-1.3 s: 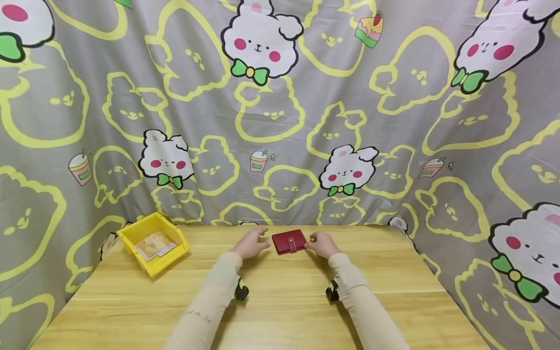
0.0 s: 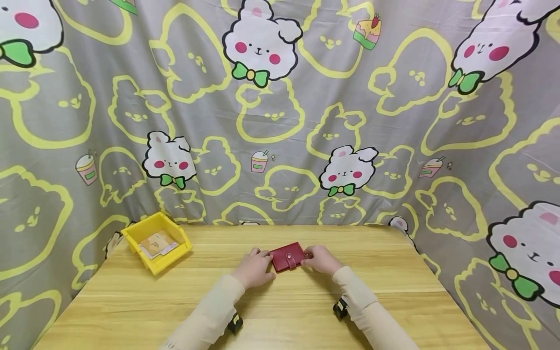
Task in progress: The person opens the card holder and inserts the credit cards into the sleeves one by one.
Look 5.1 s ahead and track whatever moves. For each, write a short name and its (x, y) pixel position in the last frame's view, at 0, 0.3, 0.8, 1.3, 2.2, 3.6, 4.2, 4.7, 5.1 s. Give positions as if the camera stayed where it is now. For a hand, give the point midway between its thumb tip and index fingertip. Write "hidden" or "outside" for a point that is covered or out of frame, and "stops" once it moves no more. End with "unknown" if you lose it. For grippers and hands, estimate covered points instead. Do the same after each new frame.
red card holder: (287, 257) (287, 261) (286, 261) (284, 263) stops
left hand: (274, 267) (271, 269) (271, 253) (273, 265) (275, 268) (276, 277) (276, 277) (275, 276) (284, 264)
right hand: (302, 262) (304, 264) (303, 269) (297, 263) (291, 261) (305, 259) (312, 261) stops

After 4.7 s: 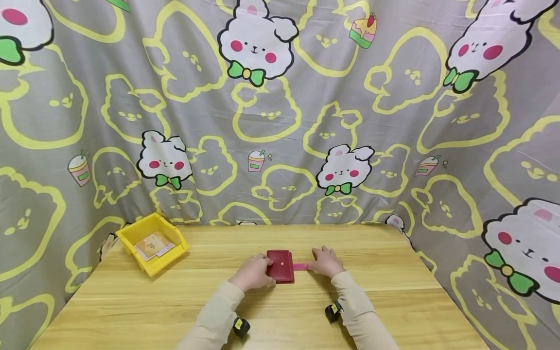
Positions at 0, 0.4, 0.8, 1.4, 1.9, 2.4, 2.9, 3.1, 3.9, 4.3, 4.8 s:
red card holder: (281, 266) (281, 266) (284, 267) (278, 267) (271, 267) stops
left hand: (273, 276) (282, 264) (294, 270) (278, 260) (250, 267) (245, 273) (240, 253) (226, 239) (157, 222) (150, 226) (151, 231)

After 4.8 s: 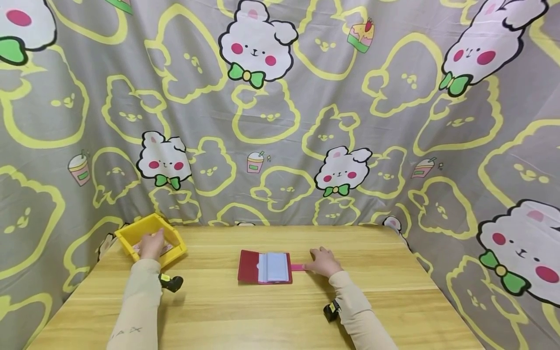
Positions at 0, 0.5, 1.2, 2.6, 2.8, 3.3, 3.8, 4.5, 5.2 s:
orange credit card: hidden hidden hidden (164, 237) (163, 237) (156, 227) (175, 226) (236, 248) (259, 263)
left hand: (150, 231) (149, 229) (153, 227) (153, 227) (151, 227) (144, 219) (166, 223) (232, 243) (256, 261)

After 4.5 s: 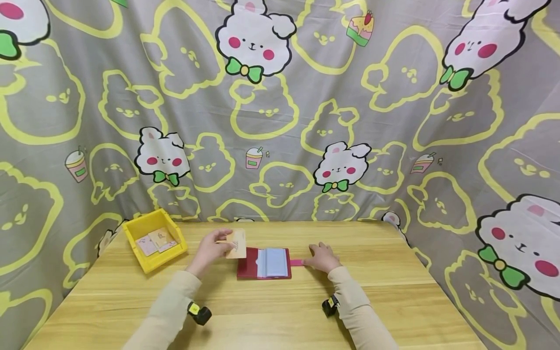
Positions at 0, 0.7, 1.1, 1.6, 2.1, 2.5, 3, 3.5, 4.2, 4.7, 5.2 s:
orange credit card: (235, 244) (258, 259) (257, 261) (258, 261) (261, 262) (266, 262) (273, 262) (274, 262) (274, 255) (255, 260) (254, 263)
left hand: (232, 239) (255, 257) (254, 259) (256, 259) (255, 259) (260, 259) (268, 257) (270, 257) (277, 259) (249, 257) (215, 244)

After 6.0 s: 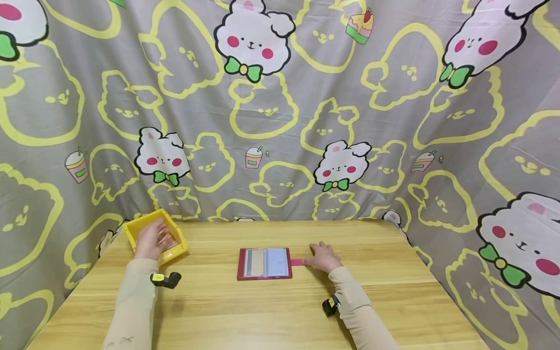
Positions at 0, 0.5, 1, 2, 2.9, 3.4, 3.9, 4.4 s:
orange credit card: (166, 239) (166, 238) (165, 237) (167, 238) (168, 236) (166, 233) (162, 228) (183, 220)
left hand: (162, 220) (156, 224) (153, 227) (159, 227) (164, 229) (158, 227) (153, 223) (175, 215)

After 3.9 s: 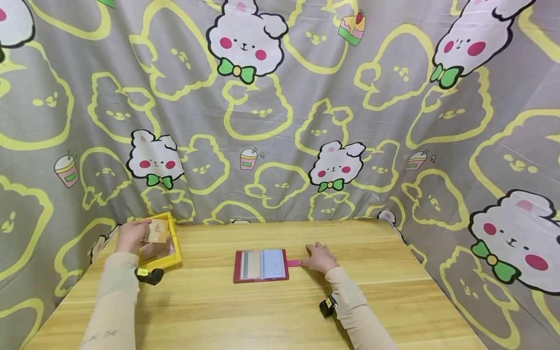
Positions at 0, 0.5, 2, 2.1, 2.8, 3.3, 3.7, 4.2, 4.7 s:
orange credit card: (156, 231) (177, 223) (260, 258) (261, 258) (265, 254) (270, 253) (272, 255) (269, 259) (267, 261)
left hand: (146, 227) (169, 218) (254, 252) (255, 252) (252, 245) (234, 242) (235, 257) stops
right hand: (304, 256) (303, 255) (289, 238) (284, 238) (272, 250) (277, 249) (278, 251) (275, 256) (273, 259)

